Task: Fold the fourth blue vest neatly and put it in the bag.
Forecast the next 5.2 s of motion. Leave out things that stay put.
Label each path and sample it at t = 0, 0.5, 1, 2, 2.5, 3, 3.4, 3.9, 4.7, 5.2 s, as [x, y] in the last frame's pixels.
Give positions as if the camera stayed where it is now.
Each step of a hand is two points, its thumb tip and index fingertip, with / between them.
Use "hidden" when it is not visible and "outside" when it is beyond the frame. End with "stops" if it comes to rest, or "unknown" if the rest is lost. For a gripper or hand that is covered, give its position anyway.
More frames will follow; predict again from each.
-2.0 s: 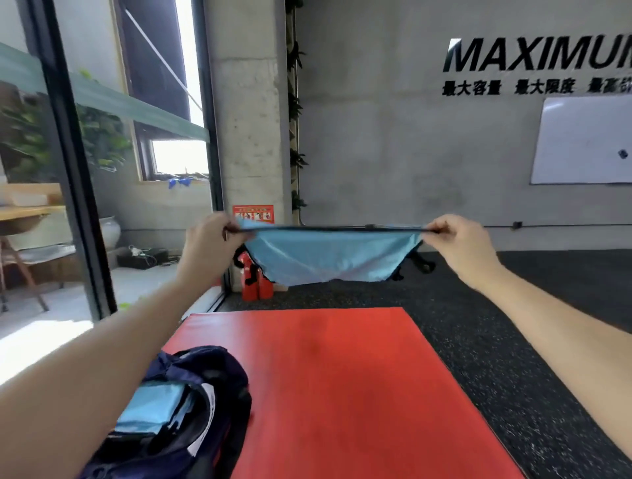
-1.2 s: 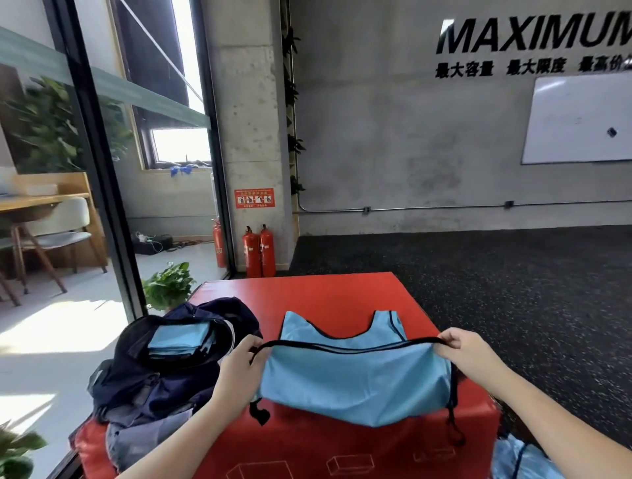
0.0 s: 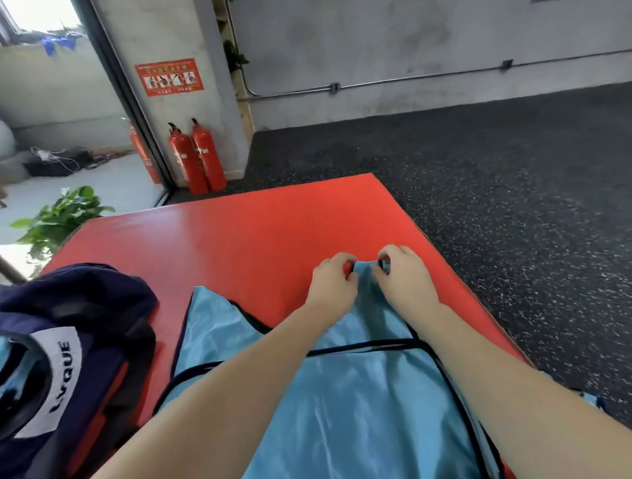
light blue vest with black trim: [346, 395] [350, 389] [336, 387] [336, 385] [324, 401] [322, 399] [287, 404] [289, 389] [265, 389] [266, 384]
left hand: [351, 275]/[356, 263] [360, 262]/[373, 256] [345, 249]/[353, 242] [364, 276]/[357, 260] [395, 322]/[372, 285] [317, 306]/[293, 272] [189, 324]/[180, 300] [188, 314]/[192, 291] [177, 263]/[176, 253] [166, 262]/[161, 246]
right hand: [378, 267]/[380, 263] [379, 263]/[388, 261] [392, 248]/[399, 247] [381, 287]/[394, 275] [416, 327]/[418, 317] [386, 300]/[391, 292] [241, 318]/[247, 316] [208, 294]/[216, 304] [196, 246]/[190, 258] [205, 245]/[204, 240]

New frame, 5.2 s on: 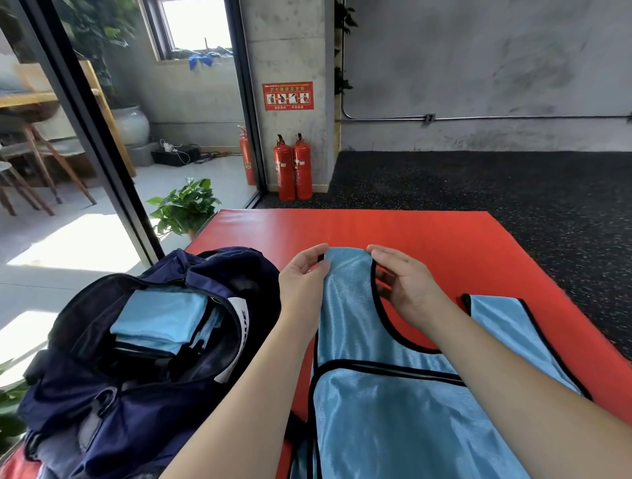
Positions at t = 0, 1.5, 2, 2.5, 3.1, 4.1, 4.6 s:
light blue vest with black trim: [420, 400] [446, 442] [451, 427] [433, 417] [432, 398] [430, 371] [434, 368]
left hand: [330, 263]/[329, 249] [332, 379]/[336, 367] [325, 321]/[327, 329] [315, 342]/[311, 352] [315, 328]/[308, 338] [323, 292]/[320, 292] [434, 404]/[434, 372]
right hand: [370, 256]/[365, 251] [547, 410]/[540, 388] [574, 344]/[573, 340] [545, 354]/[551, 358] [541, 342]/[545, 349] [530, 314]/[536, 328] [463, 400]/[456, 378]

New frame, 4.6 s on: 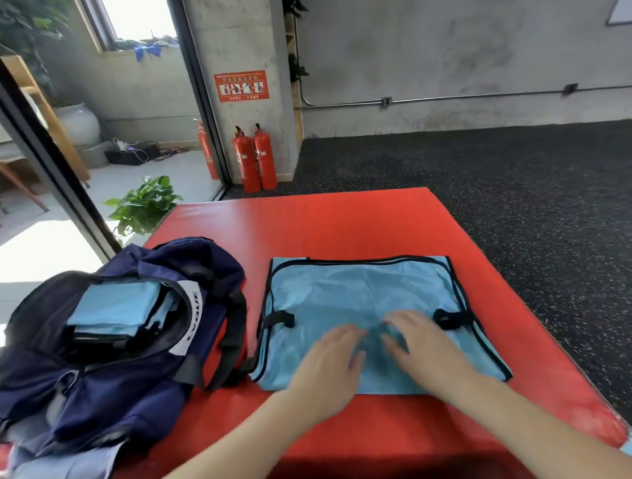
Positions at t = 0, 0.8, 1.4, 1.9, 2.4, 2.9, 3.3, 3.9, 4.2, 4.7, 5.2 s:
light blue vest with black trim: [365, 321] [362, 327] [361, 328] [374, 334] [380, 333] [381, 332] [400, 300] [377, 323] [339, 344] [341, 353] [343, 359]
left hand: [360, 347]/[362, 323] [345, 354]/[330, 328] [472, 342]/[458, 317] [505, 353]/[496, 321] [425, 377]/[414, 336] [298, 401]/[279, 390] [321, 314]/[300, 298] [312, 337]/[307, 295] [278, 394]/[289, 369] [275, 469]/[275, 429] [257, 439]/[255, 435]
right hand: [385, 342]/[382, 327] [479, 353]/[462, 334] [518, 389]/[508, 367] [550, 382]/[522, 345] [499, 382]/[487, 364] [510, 400]/[470, 377] [487, 369]/[477, 361] [322, 404]/[324, 393] [369, 415]/[367, 407] [435, 459]/[424, 427] [452, 416]/[450, 415]

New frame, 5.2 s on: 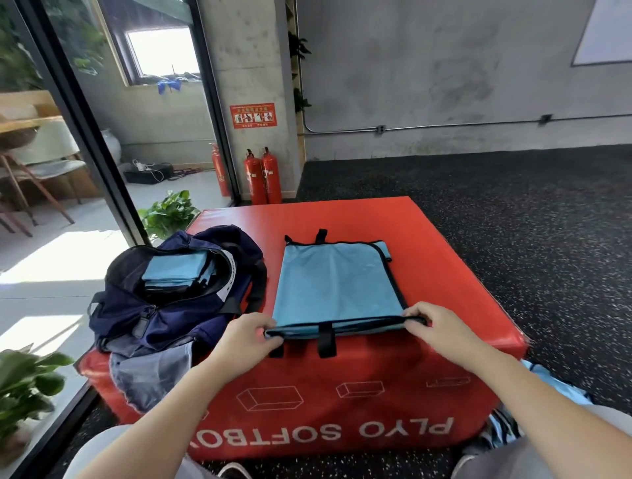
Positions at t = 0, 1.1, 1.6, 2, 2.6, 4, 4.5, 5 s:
light blue vest with black trim: [336, 289] [348, 306] [337, 309] [337, 307] [348, 312] [339, 287] stops
left hand: [279, 341]/[279, 336] [290, 272]/[287, 281] [293, 276]/[284, 270] [306, 270]/[290, 249] [292, 270]/[291, 268] [338, 316]/[341, 314] [344, 332]/[334, 317] [325, 305]/[329, 308]
right hand: [405, 323]/[404, 323] [388, 264]/[389, 268] [340, 278]/[345, 273] [317, 268]/[329, 248] [365, 267]/[366, 272] [366, 336]/[362, 326] [363, 322]/[366, 322] [371, 304]/[373, 304]

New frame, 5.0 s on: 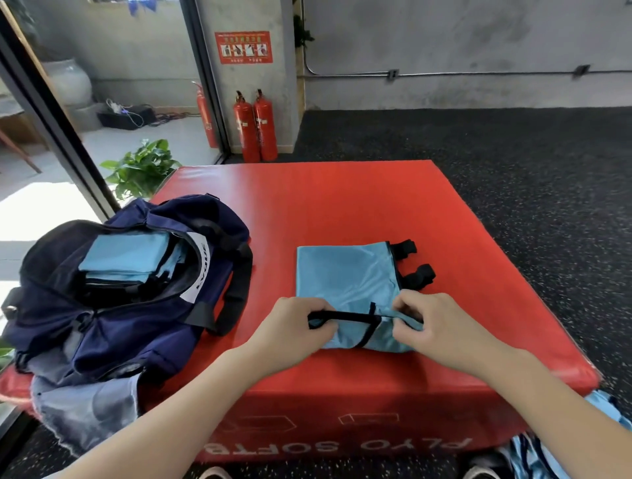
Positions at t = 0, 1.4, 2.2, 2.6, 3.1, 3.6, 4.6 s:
light blue vest with black trim: [351, 293] [351, 281] [347, 282] [349, 275] [356, 282] [346, 282] [360, 290]
left hand: [330, 322]/[336, 326] [303, 268]/[303, 251] [298, 279]/[300, 249] [325, 260]/[332, 255] [324, 287]/[317, 287] [333, 311]/[330, 308] [336, 269]/[332, 273]
right hand: [395, 325]/[399, 327] [364, 238]/[361, 241] [361, 242]/[365, 244] [334, 286]/[360, 300] [371, 287]/[392, 290] [351, 333]/[358, 320] [389, 284]/[391, 283]

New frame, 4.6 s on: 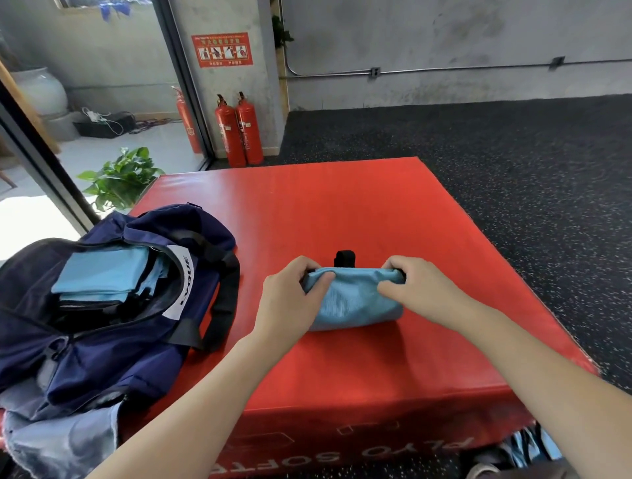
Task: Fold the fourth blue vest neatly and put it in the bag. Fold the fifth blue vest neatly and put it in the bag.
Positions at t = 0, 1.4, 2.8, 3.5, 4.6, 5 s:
light blue vest with black trim: [353, 296] [338, 303] [287, 297] [4, 286] [14, 278] [23, 290]
left hand: [326, 276]/[323, 280] [331, 313]/[333, 320] [276, 311]/[275, 276] [46, 298]/[2, 277] [104, 277]/[86, 257] [302, 285]/[289, 240]
right hand: [382, 288]/[384, 287] [355, 295]/[369, 289] [340, 287]/[340, 277] [142, 270]/[130, 266] [135, 282]/[137, 272] [336, 285]/[330, 274]

